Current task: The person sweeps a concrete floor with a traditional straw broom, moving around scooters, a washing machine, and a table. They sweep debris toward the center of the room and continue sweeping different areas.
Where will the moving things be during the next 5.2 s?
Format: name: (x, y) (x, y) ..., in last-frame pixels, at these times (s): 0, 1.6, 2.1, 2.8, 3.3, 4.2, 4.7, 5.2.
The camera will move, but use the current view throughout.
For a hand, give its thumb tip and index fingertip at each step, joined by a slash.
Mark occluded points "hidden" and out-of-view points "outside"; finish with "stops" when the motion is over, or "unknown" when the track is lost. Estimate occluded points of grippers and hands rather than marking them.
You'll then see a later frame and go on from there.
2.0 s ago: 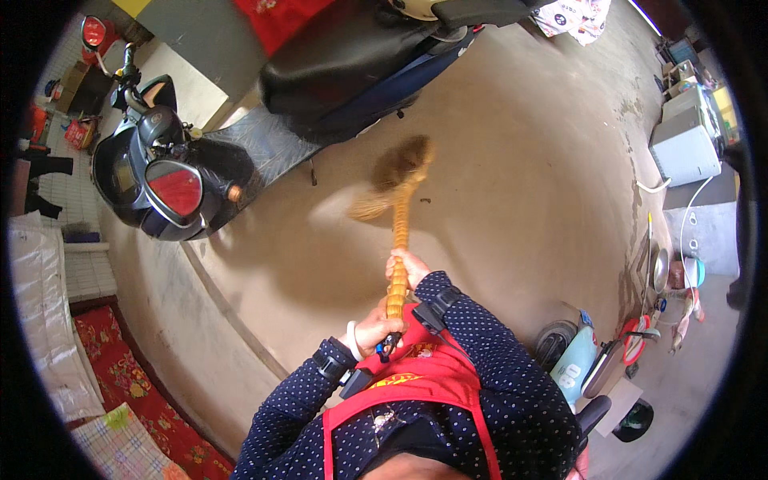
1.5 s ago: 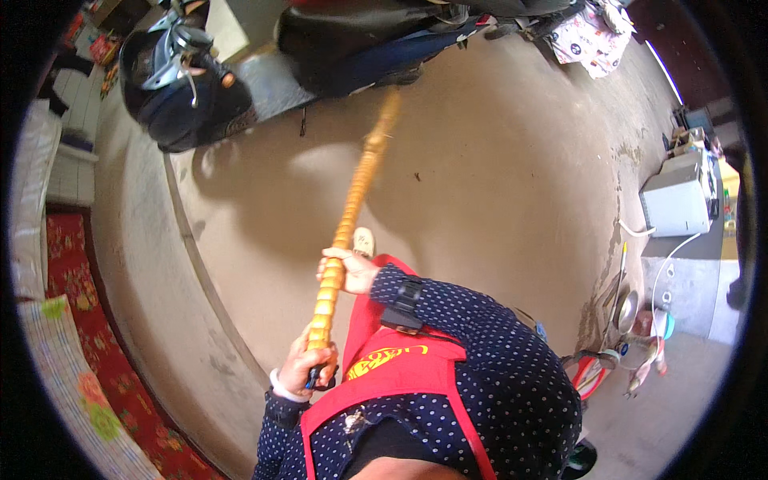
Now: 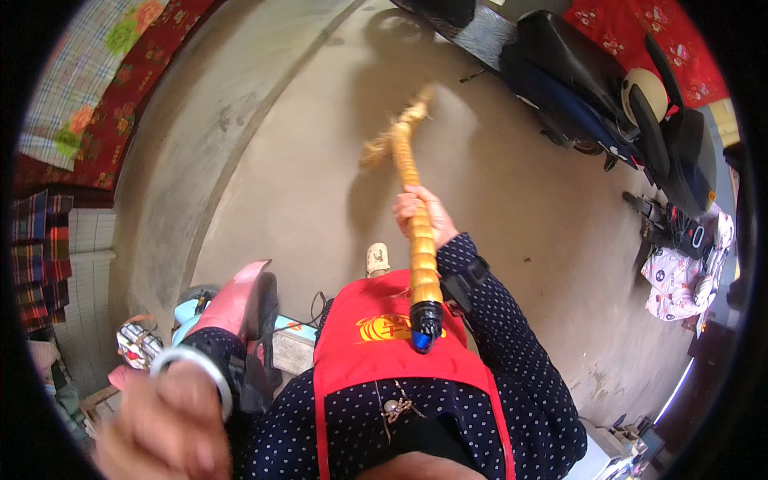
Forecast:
straw broom: (404, 162) (507, 211) (581, 304) (584, 164) (606, 225) (661, 269) (650, 293) (671, 332)
right hand: (422, 185)/(430, 197) (507, 235)/(507, 244) (570, 324)/(568, 328) (581, 183)/(579, 190) (602, 247)/(600, 246) (652, 283)/(650, 284) (643, 313)/(643, 314) (662, 320)/(660, 319)

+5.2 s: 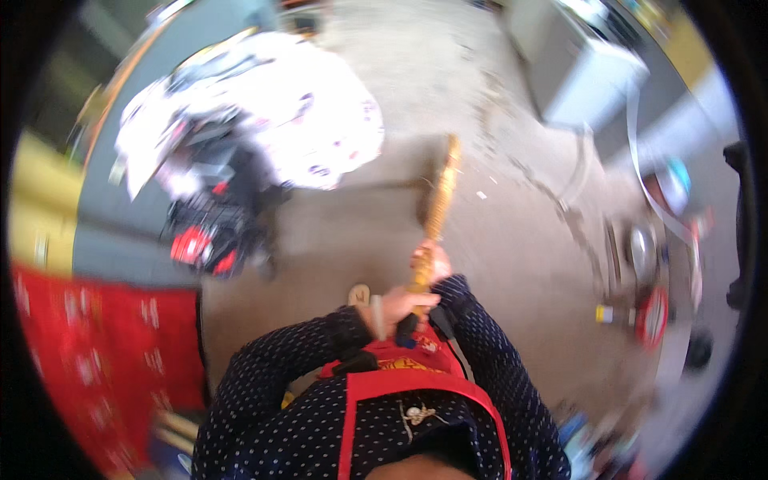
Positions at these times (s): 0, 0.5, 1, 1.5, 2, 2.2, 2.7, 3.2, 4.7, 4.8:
straw broom: (437, 216) (472, 315) (416, 359) (410, 216) (478, 297) (490, 352) (532, 310) (507, 173) (586, 132) (589, 129)
left hand: (435, 298)/(431, 302) (346, 301)/(355, 303) (356, 326)/(352, 322) (326, 240)/(322, 237) (346, 291)/(352, 290) (392, 324)/(392, 322) (478, 308)/(475, 307) (476, 236)/(471, 236) (585, 169)/(581, 170) (589, 161)/(585, 162)
right hand: (420, 243)/(420, 248) (411, 288)/(407, 289) (387, 323)/(384, 321) (365, 202)/(364, 205) (416, 274)/(414, 276) (442, 322)/(440, 322) (486, 294)/(483, 293) (458, 190)/(457, 194) (544, 152)/(544, 154) (552, 146)/(552, 148)

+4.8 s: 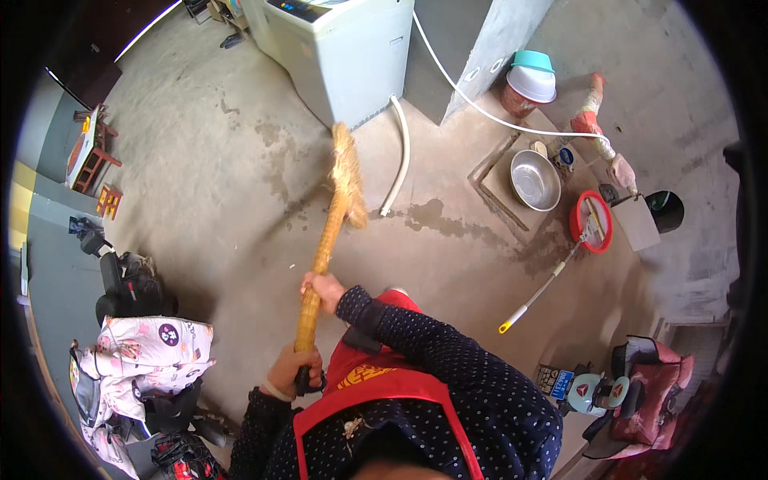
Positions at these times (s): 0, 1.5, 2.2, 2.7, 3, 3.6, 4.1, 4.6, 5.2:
straw broom: (332, 223) (312, 169) (238, 154) (269, 103) (245, 76) (219, 139) (245, 189) (203, 120) (208, 171)
left hand: (317, 356)/(314, 359) (326, 259)/(325, 261) (262, 203)/(261, 208) (254, 131)/(254, 135) (260, 91)/(260, 95) (286, 102)/(286, 114) (275, 128)/(280, 128) (219, 89)/(222, 92) (222, 104)/(223, 116)
right hand: (304, 278)/(305, 282) (301, 242)/(303, 245) (249, 200)/(253, 203) (254, 144)/(256, 146) (242, 114)/(244, 116) (249, 167)/(254, 166) (285, 205)/(287, 197) (217, 129)/(218, 124) (222, 161)/(224, 155)

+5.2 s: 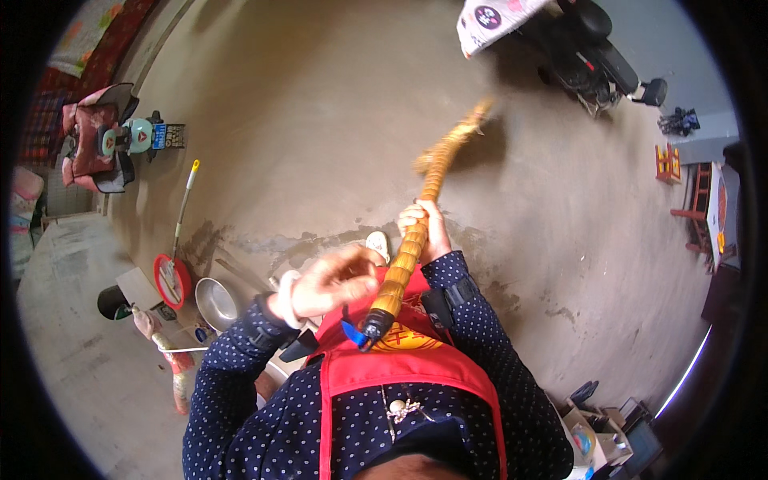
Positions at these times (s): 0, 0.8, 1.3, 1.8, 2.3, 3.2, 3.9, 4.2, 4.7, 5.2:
straw broom: (436, 174) (456, 154) (590, 195) (550, 101) (560, 92) (645, 132) (672, 174) (677, 128) (672, 118) (694, 165)
left hand: (379, 284)/(387, 264) (679, 327)/(684, 329) (732, 154)/(740, 184) unknown
right hand: (420, 199)/(424, 209) (488, 175)/(489, 181) (592, 205)/(593, 212) (560, 134)/(560, 141) (569, 111)/(571, 115) (640, 152)/(641, 159) (670, 188)/(670, 190) (680, 152)/(682, 156) (678, 143)/(679, 146) (702, 188)/(701, 190)

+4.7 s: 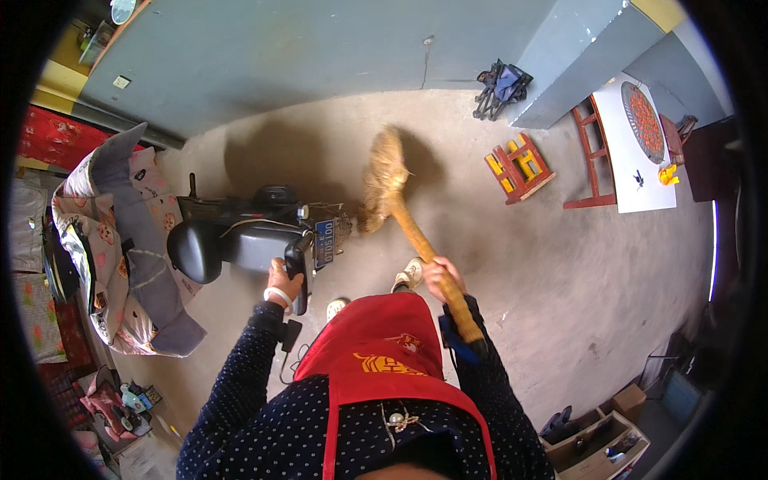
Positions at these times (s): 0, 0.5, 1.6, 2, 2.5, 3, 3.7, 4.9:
straw broom: (404, 220) (496, 271) (588, 246) (574, 251) (561, 221) (554, 189) (585, 286) (521, 336)
small red and yellow wooden stool: (520, 169) (520, 169) (520, 169) (520, 169) (476, 159) (478, 158) (546, 176) (580, 193)
left hand: (300, 277)/(281, 262) (296, 278)/(282, 267) (519, 196)/(510, 187) (528, 201)/(518, 185) (473, 162)/(463, 152) (474, 153)/(466, 153) (542, 163)/(536, 166) (575, 305)/(570, 299)
right hand: (437, 258)/(438, 266) (512, 328)/(509, 334) (582, 303)/(575, 298) (570, 292)/(557, 292) (579, 291)/(570, 294) (564, 259)/(565, 263) (587, 315)/(578, 307) (509, 305)/(509, 303)

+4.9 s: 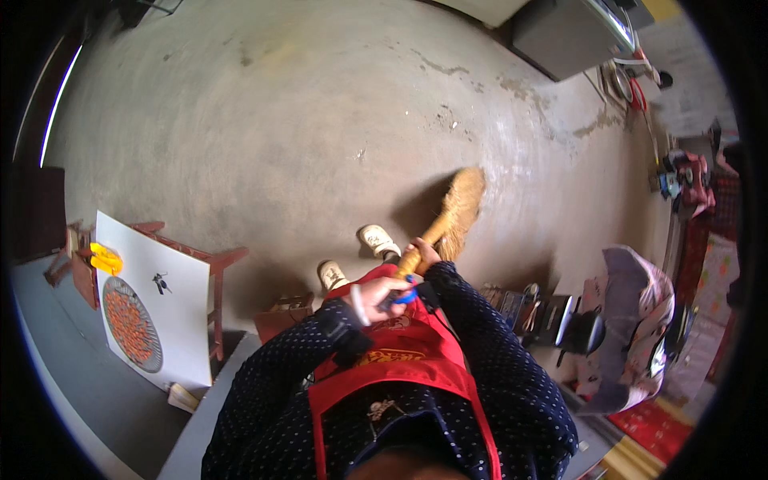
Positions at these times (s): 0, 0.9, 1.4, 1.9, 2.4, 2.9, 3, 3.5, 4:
straw broom: (437, 230) (360, 209) (527, 238) (477, 164) (388, 137) (558, 132) (578, 150) (585, 167) (498, 88)
left hand: (403, 278)/(410, 288) (277, 387)/(281, 373) (473, 279)/(470, 276) (451, 249)/(447, 254) (429, 256)/(427, 267) (528, 202)/(523, 199) (548, 193)/(543, 190) (576, 176)/(574, 176) (514, 148)/(513, 153)
right hand: (409, 238)/(409, 243) (284, 261)/(285, 264) (473, 237)/(473, 238) (420, 208)/(418, 212) (347, 212)/(349, 215) (504, 155)/(503, 159) (530, 160)/(529, 163) (547, 171)/(546, 172) (462, 131)/(459, 136)

